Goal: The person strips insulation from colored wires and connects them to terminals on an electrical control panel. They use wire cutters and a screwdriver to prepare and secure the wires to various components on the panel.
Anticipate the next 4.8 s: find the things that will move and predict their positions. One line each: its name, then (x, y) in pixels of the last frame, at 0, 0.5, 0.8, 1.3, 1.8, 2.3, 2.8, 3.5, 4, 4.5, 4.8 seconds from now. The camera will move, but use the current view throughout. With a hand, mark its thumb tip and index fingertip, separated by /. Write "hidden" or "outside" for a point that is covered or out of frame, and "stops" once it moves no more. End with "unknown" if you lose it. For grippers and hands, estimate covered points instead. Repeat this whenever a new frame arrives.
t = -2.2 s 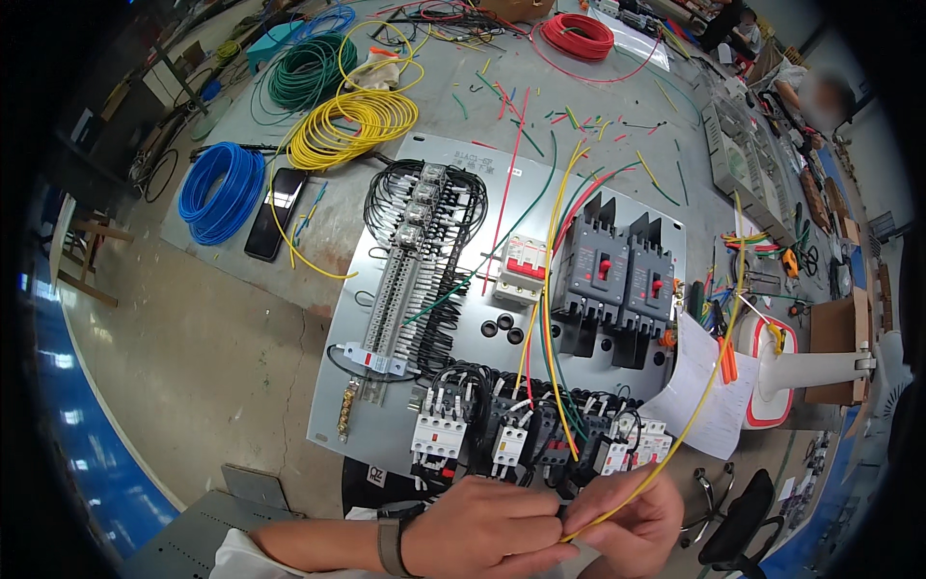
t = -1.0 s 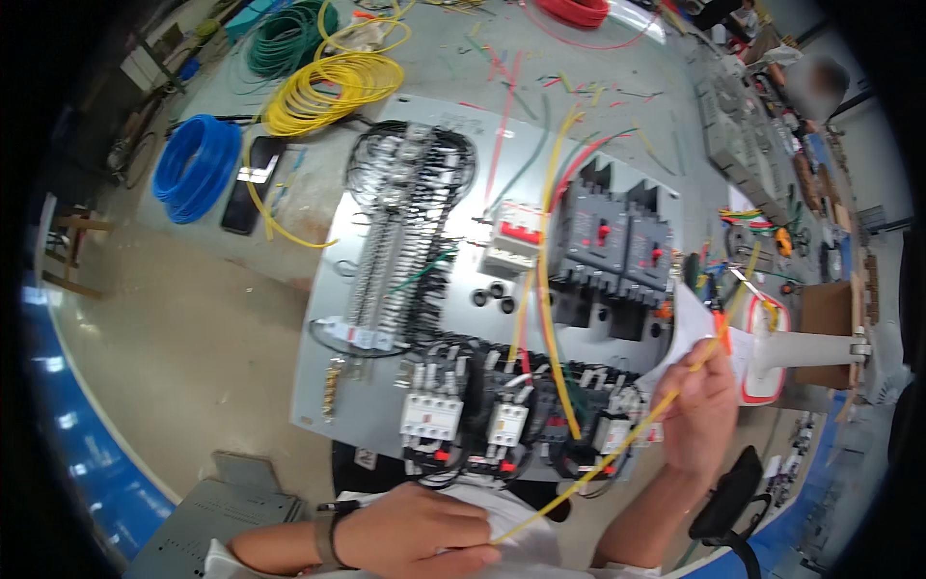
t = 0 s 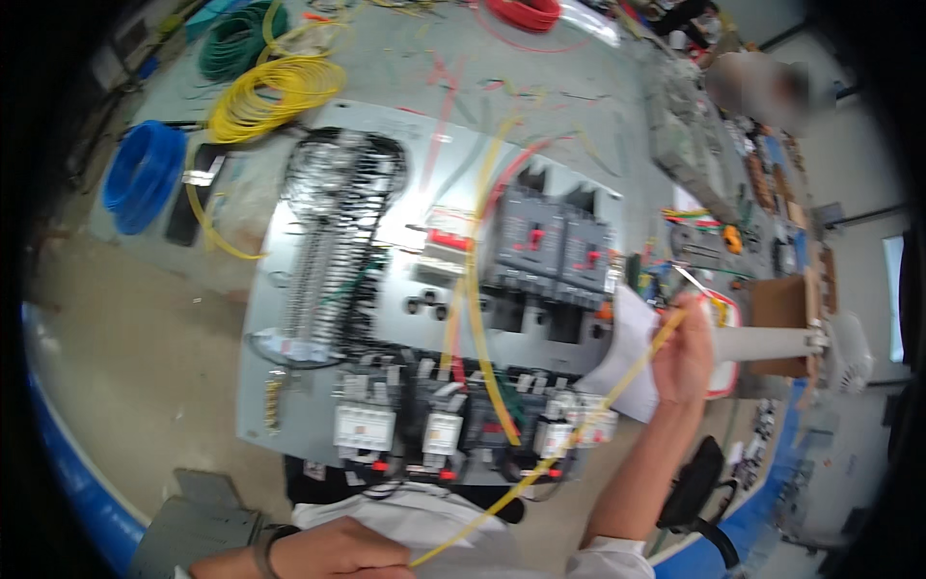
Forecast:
yellow wire: (576, 439) (581, 443) (588, 428) (625, 417) (618, 424) (599, 373) (612, 374) (615, 447) (543, 410) (334, 118) (430, 121)
left hand: outside outside/(389, 577) (433, 576)/(397, 568) (438, 556)/(395, 551) (432, 556)/(378, 553) (451, 546)/(398, 547) (443, 554)/(397, 551) (440, 569)/(386, 557) (384, 559)/(332, 549) (281, 418)/(256, 449) (391, 214)/(358, 235)
right hand: (698, 307)/(680, 298) (705, 307)/(690, 302) (691, 321)/(672, 318) (599, 454)/(597, 435) (559, 479)/(568, 462) (451, 530)/(456, 511) (454, 536)/(456, 522) (562, 499)/(572, 482) (698, 241)/(686, 238) (608, 251)/(598, 249) (615, 341)/(607, 335)

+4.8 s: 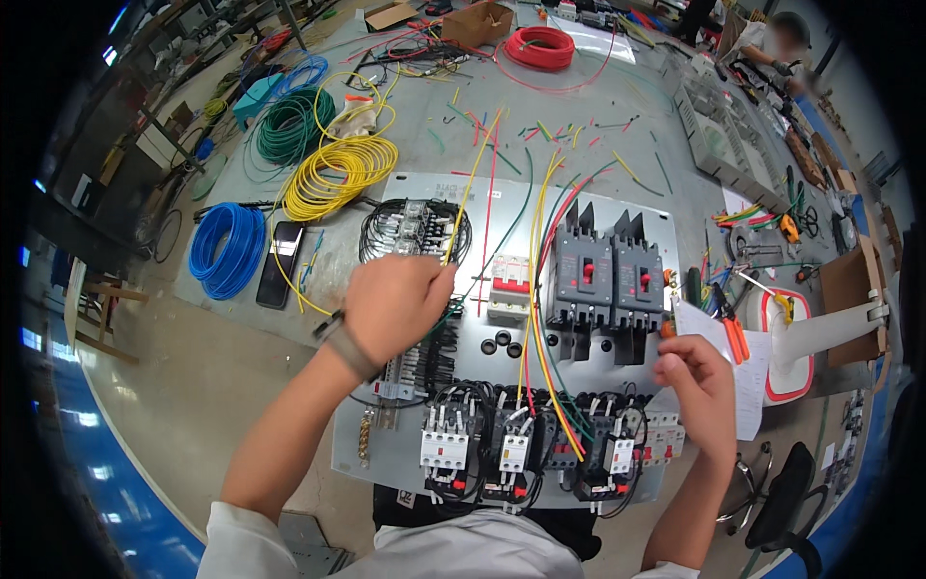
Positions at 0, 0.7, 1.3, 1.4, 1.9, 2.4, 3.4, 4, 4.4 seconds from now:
yellow wire: (469, 188) (483, 202) stops
green and orange screwdriver: (693, 289) (693, 289) (693, 289) (693, 289) (693, 289) (693, 289) (686, 278) (800, 276) (586, 493)
left hand: (453, 271)/(428, 291) (522, 413)/(515, 403) (511, 411)/(508, 406) (515, 413)/(510, 407) (524, 415)/(517, 417) (518, 419)/(517, 420) (498, 423)/(496, 420) (518, 422)/(516, 419) (527, 423)/(526, 421)
right hand: (669, 355)/(662, 350) (742, 344)/(736, 342) (724, 305)/(729, 284) (727, 307)/(732, 287) (732, 297)/(734, 290) (729, 300)/(729, 295) (685, 286)/(694, 276) (805, 290)/(820, 246) (608, 556)/(654, 538)

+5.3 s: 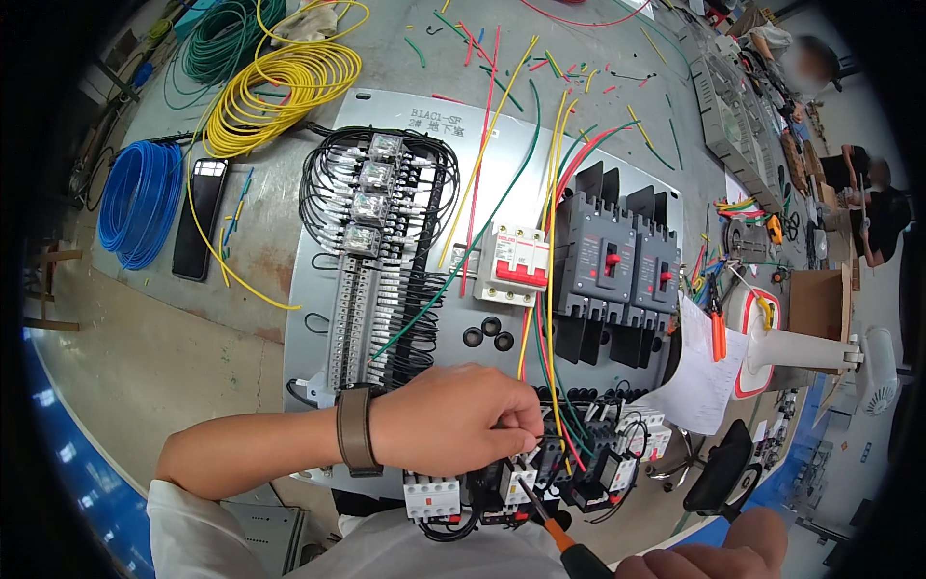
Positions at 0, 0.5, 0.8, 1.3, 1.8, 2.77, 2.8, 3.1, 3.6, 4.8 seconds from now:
green and orange screwdriver: (561, 538) (561, 536) (560, 537) (547, 521) (545, 522) hidden hidden hidden hidden hidden
left hand: (531, 445)/(521, 440) (529, 449)/(526, 443) (530, 451)/(524, 446) (527, 454)/(525, 448) (530, 455)/(521, 447) (505, 452)/(498, 439) (501, 448)/(495, 437) (497, 439)/(496, 429) (488, 451)/(500, 434) (472, 480)/(494, 460)

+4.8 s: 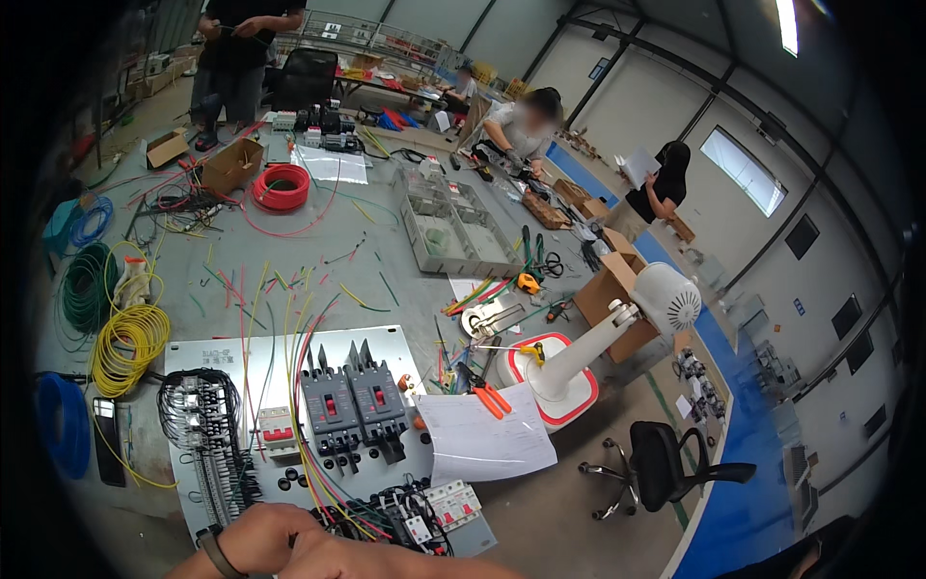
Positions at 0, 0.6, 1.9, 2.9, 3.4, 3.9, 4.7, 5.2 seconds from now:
green and orange screwdriver: hidden hidden (458, 382) (471, 400) stops
green wire: (265, 391) (265, 391) (265, 391) (380, 454) (404, 438) (422, 465) (459, 462) (455, 474)
left hand: (311, 561)/(318, 546) (313, 557)/(317, 543) (286, 493)/(283, 486) (358, 561)/(354, 559) (396, 568)/outside outside outside outside
right hand: outside outside (472, 392)/(465, 366) (361, 517)/(347, 517) (394, 548)/(385, 531) (404, 547)/(397, 535) (449, 484)/(447, 473) (477, 418)/(476, 410)

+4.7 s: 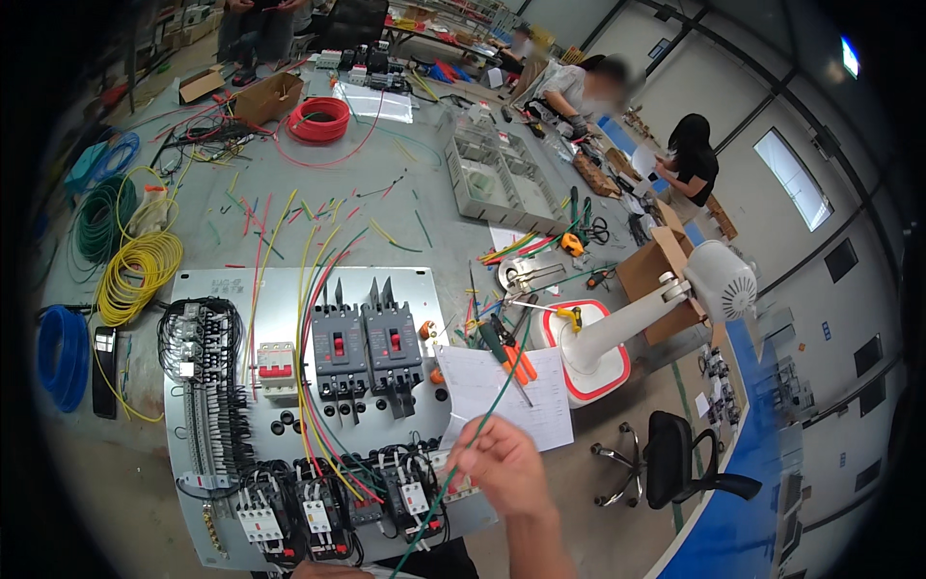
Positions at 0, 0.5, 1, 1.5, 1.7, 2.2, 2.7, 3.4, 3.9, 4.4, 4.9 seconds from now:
green wire: (477, 431) (463, 446) (463, 455) (461, 446) (471, 431) (463, 405) (453, 421) (396, 425) (409, 407) (417, 425) (418, 452)
left hand: outside outside outside outside outside outside (385, 566)/(354, 575) (396, 546)/(364, 546) (403, 549)/(371, 558) (405, 578)/outside outside
right hand: (461, 455)/(460, 441) (505, 381)/(506, 372) (539, 326)/(535, 324) (535, 321)/(521, 325) (534, 323)/(520, 329) (457, 407)/(443, 406) (389, 534)/(377, 523) (417, 495)/(409, 485) (415, 512)/(418, 489) (456, 450)/(459, 427) (506, 362)/(501, 346)

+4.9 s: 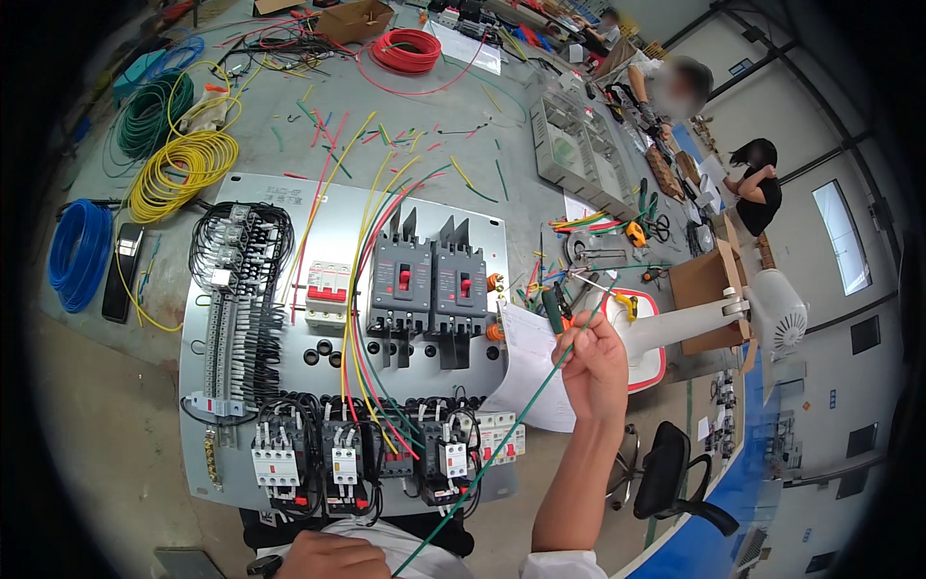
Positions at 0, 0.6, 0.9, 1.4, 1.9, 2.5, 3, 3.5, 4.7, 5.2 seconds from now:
green wire: (521, 417) (462, 439) (206, 348) (302, 210) (324, 203) stops
yellow wire: (353, 304) (353, 304) (353, 304) (353, 304) (353, 304) (362, 288) (609, 264) (582, 376) (554, 417) (547, 427)
left hand: outside (372, 572)/(333, 576) (288, 464)/(258, 477) (301, 312)/(273, 318) (368, 374)/(328, 385) (360, 341)/(339, 362) (471, 474)/(450, 464) (435, 550)/(424, 544) outside outside
right hand: (582, 335)/(580, 319) (585, 298)/(560, 286) (496, 337)/(478, 330) (449, 406)/(443, 392) (443, 406)/(437, 392) (442, 405)/(434, 393) (496, 450)/(481, 418) (505, 466)/(498, 451) (583, 376)/(582, 368) (618, 318)/(616, 313)

